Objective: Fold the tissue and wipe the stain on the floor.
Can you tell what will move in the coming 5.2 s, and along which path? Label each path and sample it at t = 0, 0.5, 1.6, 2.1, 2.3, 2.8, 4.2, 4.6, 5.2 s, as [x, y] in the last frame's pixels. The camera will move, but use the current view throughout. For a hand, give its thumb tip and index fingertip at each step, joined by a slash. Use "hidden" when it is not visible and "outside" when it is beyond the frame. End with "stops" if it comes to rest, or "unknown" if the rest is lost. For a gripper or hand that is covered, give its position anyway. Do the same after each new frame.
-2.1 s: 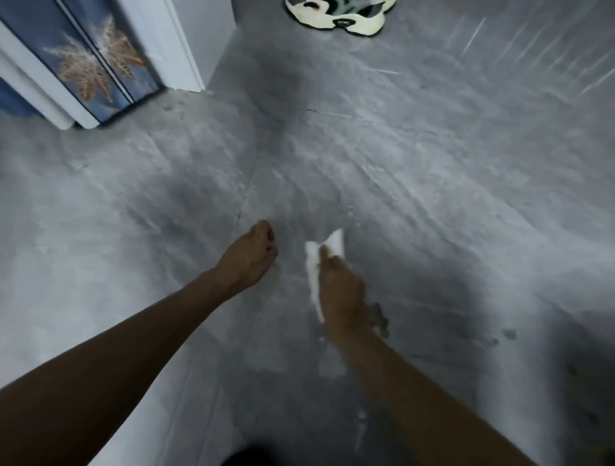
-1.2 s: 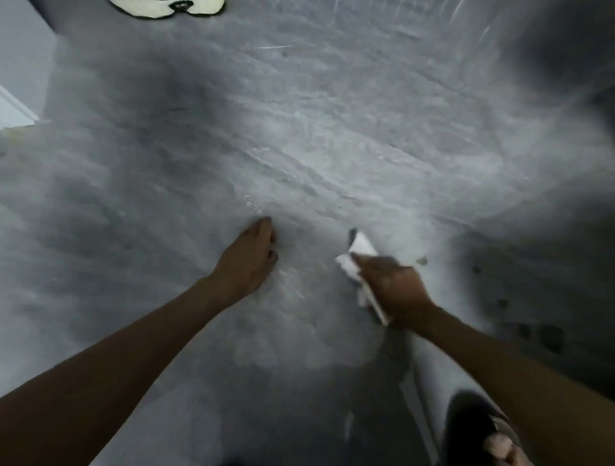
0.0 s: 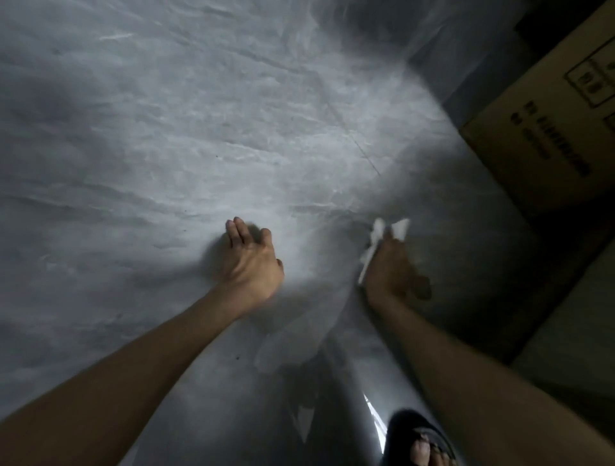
white tissue: [381, 244] [415, 258] [431, 264] [382, 252] [342, 271] [306, 283] [144, 319] [190, 354] [193, 350]
left hand: [274, 258]/[258, 226] [272, 258]/[256, 226] [275, 260]/[256, 226] [262, 261]/[251, 236] [251, 266]/[243, 246] [158, 308]/[158, 291] outside outside outside
right hand: [380, 251]/[390, 234] [403, 269]/[423, 247] [411, 269]/[437, 263] [374, 257]/[383, 244] [327, 281]/[332, 269] [308, 283]/[312, 279] [156, 330]/[153, 316] [207, 362]/[176, 344] [213, 356]/[182, 337]

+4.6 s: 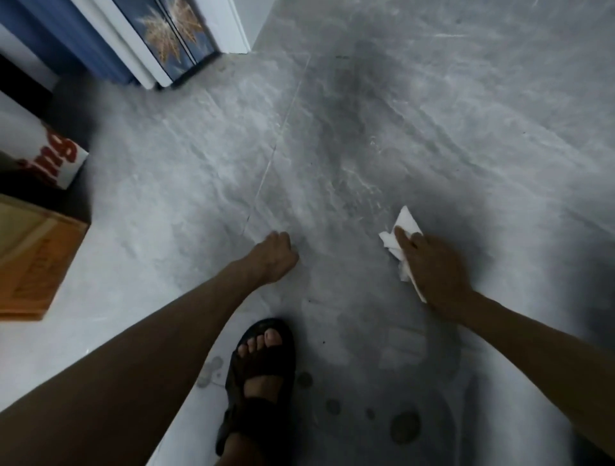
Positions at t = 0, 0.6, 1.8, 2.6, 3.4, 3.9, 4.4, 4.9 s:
white tissue: [404, 246] [407, 246] [329, 224] [250, 277] [270, 317] [429, 357] [289, 374] [419, 413]
left hand: [296, 250]/[284, 249] [295, 252]/[285, 240] [168, 280]/[170, 270] [173, 270]/[172, 256] [226, 299]/[225, 283] [278, 344]/[278, 333] [270, 348]/[271, 343] [247, 360]/[246, 354]
right hand: [409, 260]/[402, 233] [415, 260]/[409, 232] [326, 231]/[335, 217] [246, 281]/[252, 275] [258, 333]/[274, 327] [441, 377]/[438, 354] [286, 400]/[292, 368] [393, 421]/[413, 402]

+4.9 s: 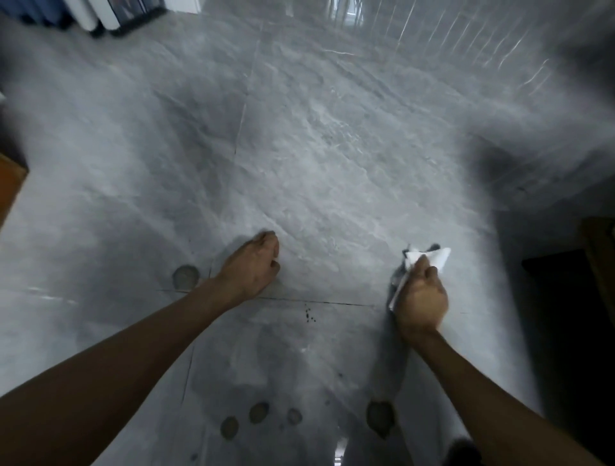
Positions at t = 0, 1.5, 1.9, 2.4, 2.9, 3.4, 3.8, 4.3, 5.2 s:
white tissue: [419, 267] [157, 296] [180, 206] [155, 225] [222, 274] [233, 344] [264, 286] [318, 251] [318, 387]
left hand: [272, 262]/[271, 255] [78, 318]/[64, 311] [86, 321]/[74, 313] [78, 323]/[68, 314] [114, 311]/[96, 300] [162, 313]/[159, 303] [203, 302]/[187, 292] [212, 294]/[193, 285] [259, 359]/[248, 354]
right hand: [402, 281]/[412, 264] [171, 310]/[155, 288] [184, 211]/[187, 202] [160, 228]/[168, 230] [216, 277]/[222, 273] [248, 330]/[228, 331] [276, 317]/[253, 290] [318, 261]/[308, 244] [334, 382]/[324, 361]

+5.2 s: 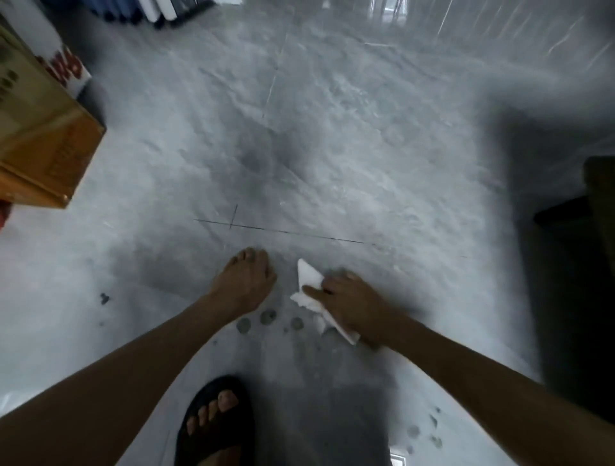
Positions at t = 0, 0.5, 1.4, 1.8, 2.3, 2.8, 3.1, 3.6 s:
white tissue: [317, 298] [358, 320] [376, 324] [378, 332] [257, 326] [432, 304] [259, 313] [215, 314]
left hand: [269, 270]/[261, 268] [285, 324]/[274, 322] [241, 330]/[232, 319] [243, 318]/[238, 293] [234, 316]/[233, 293] [240, 310]/[236, 290] [237, 311]/[232, 293] [99, 317]/[95, 309]
right hand: [330, 293]/[324, 280] [367, 328]/[366, 327] [374, 334]/[385, 307] [390, 362]/[391, 329] [262, 344]/[256, 316] [417, 303]/[431, 300] [259, 327]/[256, 308] [203, 328]/[214, 305]

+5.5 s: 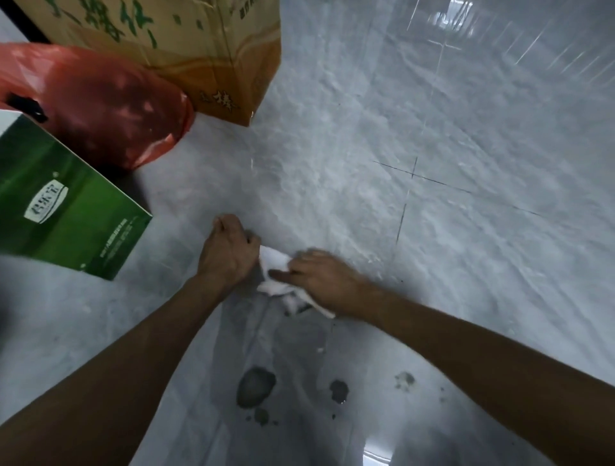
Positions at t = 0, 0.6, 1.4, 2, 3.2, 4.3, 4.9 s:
white tissue: [286, 280] [269, 322] [258, 357] [499, 399] [470, 296] [370, 416] [415, 399]
left hand: [252, 234]/[233, 230] [251, 273]/[238, 256] [191, 326]/[181, 327] [445, 340]/[444, 330] [392, 296]/[390, 291] [352, 298]/[350, 295] [392, 321]/[398, 316]
right hand: [289, 280]/[278, 267] [273, 341]/[267, 315] [276, 362]/[250, 351] [490, 411]/[496, 410] [467, 311]/[476, 293] [384, 405]/[373, 392] [429, 409]/[413, 391]

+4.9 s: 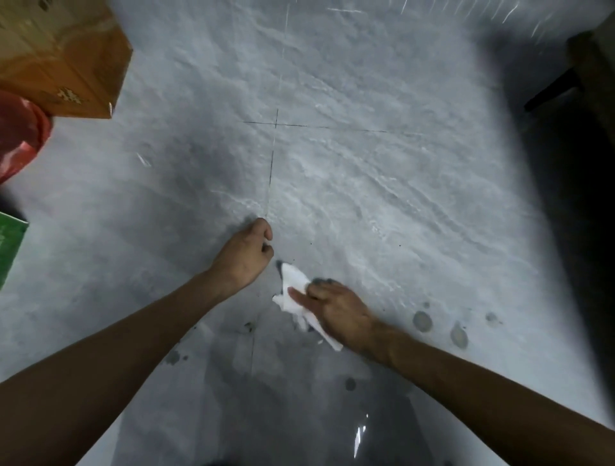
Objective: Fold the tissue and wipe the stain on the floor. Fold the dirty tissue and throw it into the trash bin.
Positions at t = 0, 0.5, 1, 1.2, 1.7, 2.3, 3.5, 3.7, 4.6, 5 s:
white tissue: [300, 301] [354, 246] [351, 247] [344, 248] [331, 241] [332, 232] [338, 248] [331, 251] [367, 244] [367, 255]
left hand: [267, 247]/[268, 239] [308, 235]/[310, 233] [322, 221]/[331, 236] [321, 225]/[330, 237] [307, 230]/[312, 232] [296, 225]/[302, 223] [313, 253]/[319, 241] [311, 250]/[314, 233] [314, 243]/[326, 210] [325, 232]/[317, 242]
right hand: [311, 305]/[298, 296] [359, 260]/[351, 246] [365, 255]/[346, 241] [360, 256]/[340, 243] [375, 224]/[351, 239] [368, 235]/[359, 228] [359, 259]/[349, 223] [358, 246]/[351, 231] [394, 232]/[390, 234] [369, 238]/[373, 241]

